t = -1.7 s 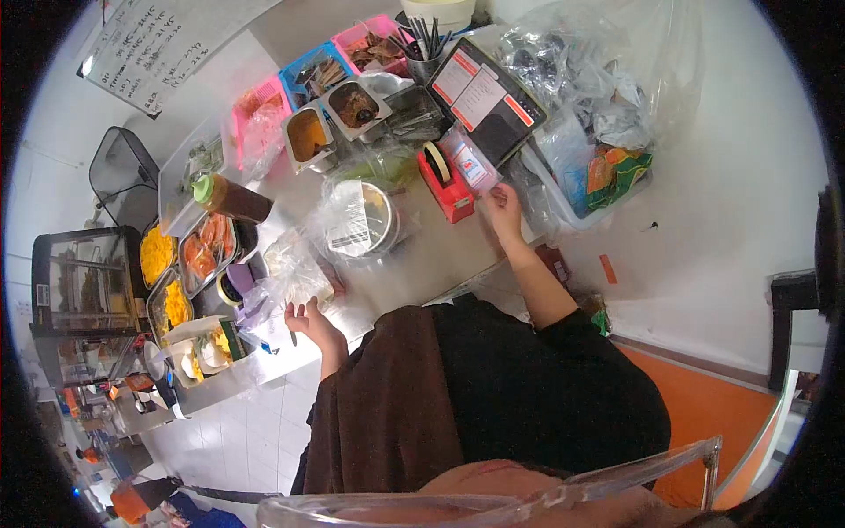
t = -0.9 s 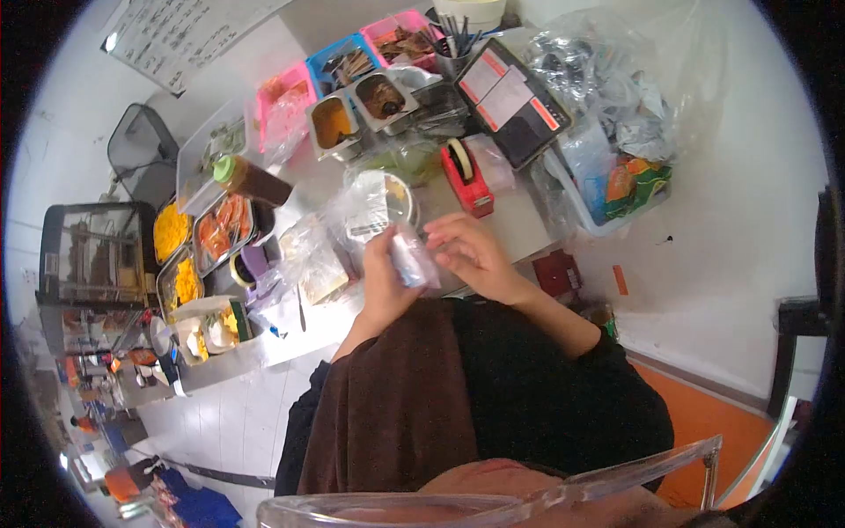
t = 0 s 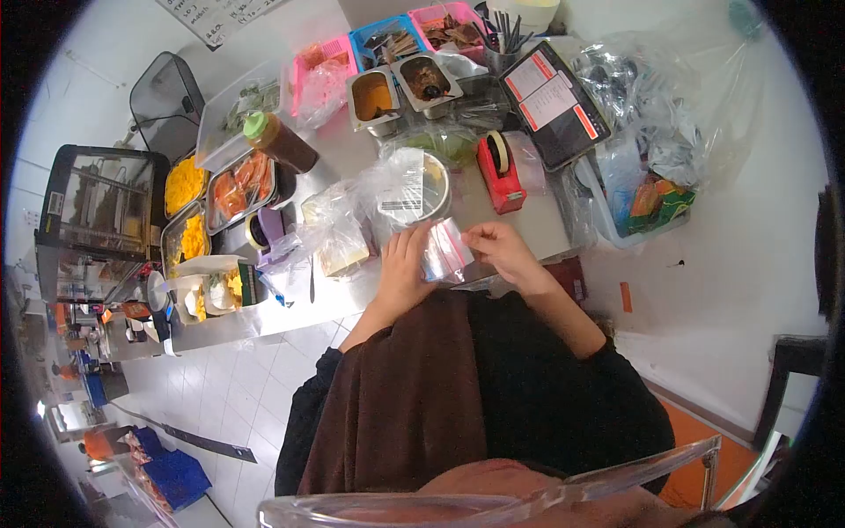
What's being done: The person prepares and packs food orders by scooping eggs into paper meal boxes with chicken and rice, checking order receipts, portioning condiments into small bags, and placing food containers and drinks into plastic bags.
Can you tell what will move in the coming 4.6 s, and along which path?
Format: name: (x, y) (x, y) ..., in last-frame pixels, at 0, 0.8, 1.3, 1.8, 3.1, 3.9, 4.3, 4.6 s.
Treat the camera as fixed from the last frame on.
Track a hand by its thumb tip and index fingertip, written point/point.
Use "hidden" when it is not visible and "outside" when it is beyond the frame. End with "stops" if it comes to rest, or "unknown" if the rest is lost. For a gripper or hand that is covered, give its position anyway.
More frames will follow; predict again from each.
pack of small zip bags: (444, 253) (436, 259) (427, 258) stops
small clear zip bag: hidden hidden (424, 246) (371, 258) (331, 139) (325, 138) (330, 111) (371, 70)
small black ladle: (434, 91) (434, 91) (434, 91) (434, 91) (438, 93) (444, 90) (462, 88) (463, 76)
left hand: (440, 271)/(429, 221) (428, 279)/(415, 233) (421, 254)/(417, 247) (366, 257)/(368, 254) (360, 152)/(330, 119) (348, 150)/(318, 116) (352, 121)/(325, 94) (385, 82)/(365, 57)
right hand: (465, 240)/(462, 241) (458, 232)/(459, 228) (430, 251)/(430, 248) (379, 261)/(380, 257) (446, 95)/(443, 86) (448, 67)/(447, 71) (491, 68)/(486, 73) (501, 61)/(495, 65)

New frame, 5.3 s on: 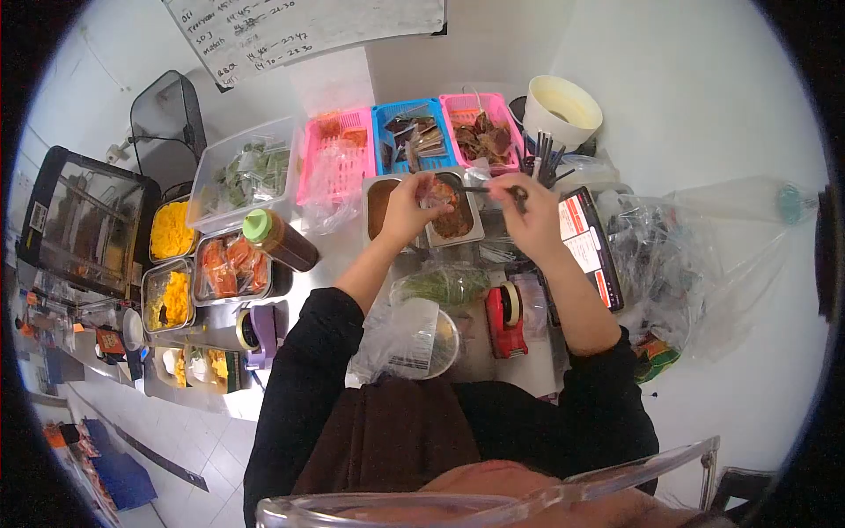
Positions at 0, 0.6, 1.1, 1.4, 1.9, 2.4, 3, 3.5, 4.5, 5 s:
pack of small zip bags: (417, 377) (417, 377) (417, 377) (417, 377) (417, 377) (417, 377) (417, 377) (431, 377) (434, 393) (412, 397)
small clear zip bag: (437, 195) (428, 189) (424, 212) (416, 282) (351, 384) (296, 437) (173, 387) hidden hidden hidden
small clear zip bag: hidden hidden hidden hidden hidden hidden hidden hidden (469, 382) (373, 426)
small black ladle: (475, 190) (495, 172) hidden hidden hidden hidden hidden hidden hidden hidden
left hand: (448, 208)/(432, 176) (443, 198)/(420, 169) (438, 211)/(412, 180) (408, 269)/(393, 242) (327, 378)/(330, 370) (280, 432)/(280, 427) (173, 379)/(162, 378) (405, 409)/(411, 392) (418, 426)/(413, 414) (367, 432)/(372, 421)
right hand: (498, 191)/(498, 184) (552, 180)/(540, 178) (438, 220)/(439, 204) (441, 270)/(438, 265) (379, 365)/(376, 356) (296, 422)/(297, 418) (401, 415)/(406, 409) (435, 386)/(437, 383) (475, 378)/(476, 377) (383, 428)/(384, 419)

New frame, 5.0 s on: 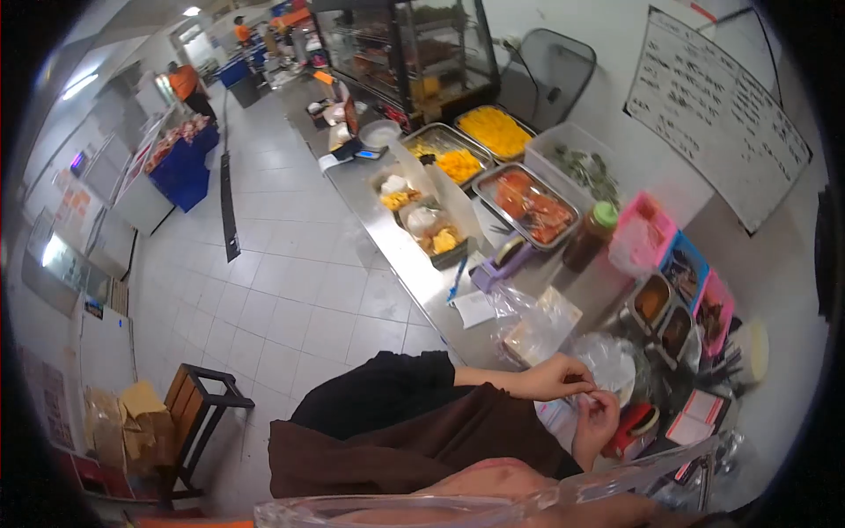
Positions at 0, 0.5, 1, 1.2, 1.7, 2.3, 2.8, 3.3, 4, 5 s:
small clear zip bag: (585, 393) (572, 363) (571, 381) (575, 387) (580, 387) (629, 384) (658, 345) (645, 304) (638, 305) (650, 305)
small black ladle: hidden hidden hidden hidden hidden hidden (698, 352) (688, 343) (676, 349) (676, 354)
left hand: (589, 392)/(589, 390) (566, 347)/(569, 351) (575, 384)/(572, 366) (576, 388)/(567, 384) (576, 390)/(569, 384) (625, 390)/(615, 386) (654, 367)/(675, 336) (650, 331)/(652, 296) (641, 334)/(644, 293) (650, 330)/(661, 295)
right hand: (584, 401)/(593, 396) (581, 379)/(585, 375) (576, 375)/(579, 378) (573, 385)/(577, 386) (579, 390)/(579, 393) (619, 400)/(633, 384) (688, 376)/(708, 389) (689, 343)/(691, 340) (683, 347)/(680, 347) (692, 362)/(686, 361)

